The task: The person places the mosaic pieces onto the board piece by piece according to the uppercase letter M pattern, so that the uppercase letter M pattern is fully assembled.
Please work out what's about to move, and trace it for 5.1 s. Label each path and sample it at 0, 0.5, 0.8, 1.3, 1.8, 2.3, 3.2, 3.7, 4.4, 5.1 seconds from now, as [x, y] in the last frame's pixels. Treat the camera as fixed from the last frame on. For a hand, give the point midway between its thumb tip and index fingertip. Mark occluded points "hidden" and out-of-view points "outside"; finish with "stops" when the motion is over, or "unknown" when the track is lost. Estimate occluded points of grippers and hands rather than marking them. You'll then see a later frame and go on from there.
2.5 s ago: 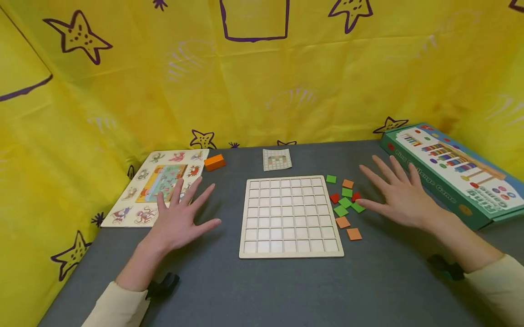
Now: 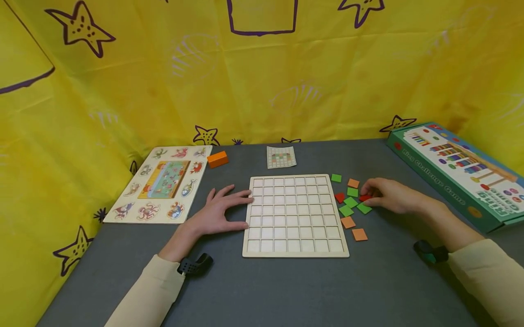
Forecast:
red quarter-circle mosaic piece: [364, 197] [364, 198] [362, 197] [344, 191] [316, 189] [298, 188] [271, 195] [268, 199] stops
right hand: [361, 201] [361, 201] [360, 198] [341, 190] [314, 187] [295, 187] [267, 194] [263, 198] [267, 196] [291, 185]

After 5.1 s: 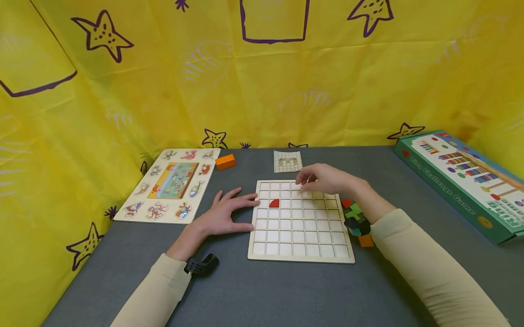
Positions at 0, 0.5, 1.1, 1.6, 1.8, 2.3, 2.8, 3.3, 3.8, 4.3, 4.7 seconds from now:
green square mosaic piece: [342, 183] [342, 183] [342, 183] [342, 183] [343, 182] [338, 180] [314, 184] [291, 196] [285, 202] stops
right hand: [297, 188] [319, 183] [335, 181] [338, 184] [338, 183] [334, 177] [308, 181] [286, 194] [280, 201] [284, 200] [304, 195]

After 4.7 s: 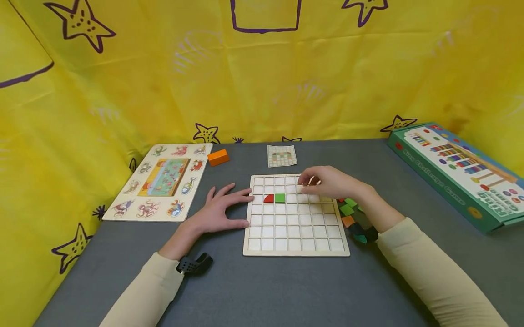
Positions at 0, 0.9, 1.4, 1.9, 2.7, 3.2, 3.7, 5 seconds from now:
orange square mosaic piece: [354, 184] [354, 184] [354, 184] [354, 184] [354, 183] [346, 183] [317, 189] [291, 197]
right hand: [300, 190] [334, 193] [345, 184] [350, 181] [351, 181] [342, 182] [314, 187] [285, 196]

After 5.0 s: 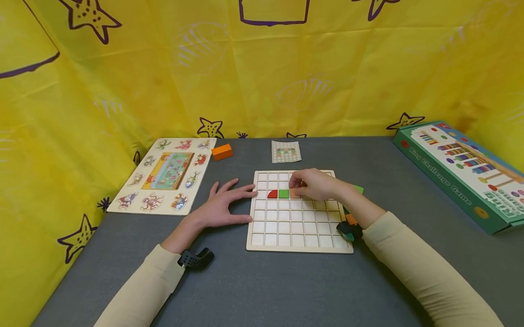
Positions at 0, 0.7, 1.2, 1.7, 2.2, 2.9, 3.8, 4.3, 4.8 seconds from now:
green square mosaic piece: [359, 189] [359, 189] [359, 189] [359, 189] [359, 189] [356, 190] [355, 189] [339, 185] [317, 188]
right hand: [289, 193] [301, 184] [326, 184] [344, 186] [352, 189] [351, 190] [351, 188] [335, 182] [312, 186]

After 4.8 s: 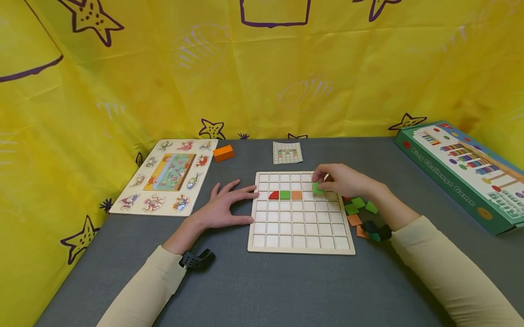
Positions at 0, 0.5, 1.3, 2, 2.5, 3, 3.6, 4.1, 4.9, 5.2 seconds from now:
green square mosaic piece: [318, 189] [308, 194] stops
red quarter-circle mosaic piece: [346, 199] [346, 199] [346, 199] [346, 199] [346, 199] [346, 194] [346, 193] [338, 189] [319, 193] [319, 194]
right hand: [313, 187] [303, 192] [311, 188] [332, 189] [343, 193] [343, 197] [342, 195] [335, 191] [314, 195] [313, 196]

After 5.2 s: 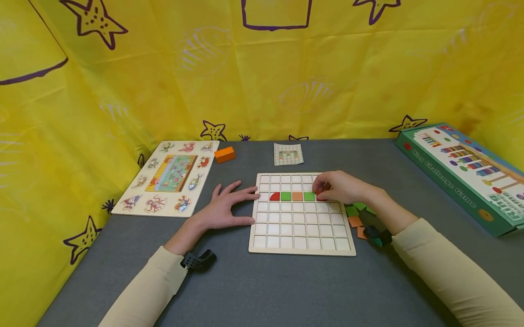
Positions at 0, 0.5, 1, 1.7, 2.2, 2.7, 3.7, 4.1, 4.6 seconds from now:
green square mosaic piece: [360, 206] [360, 206] [360, 206] [360, 206] [360, 206] [359, 203] [359, 199] [353, 197] [340, 195]
right hand: [313, 197] [316, 194] [327, 193] [347, 199] [353, 205] [355, 207] [354, 197] [350, 196] [336, 193]

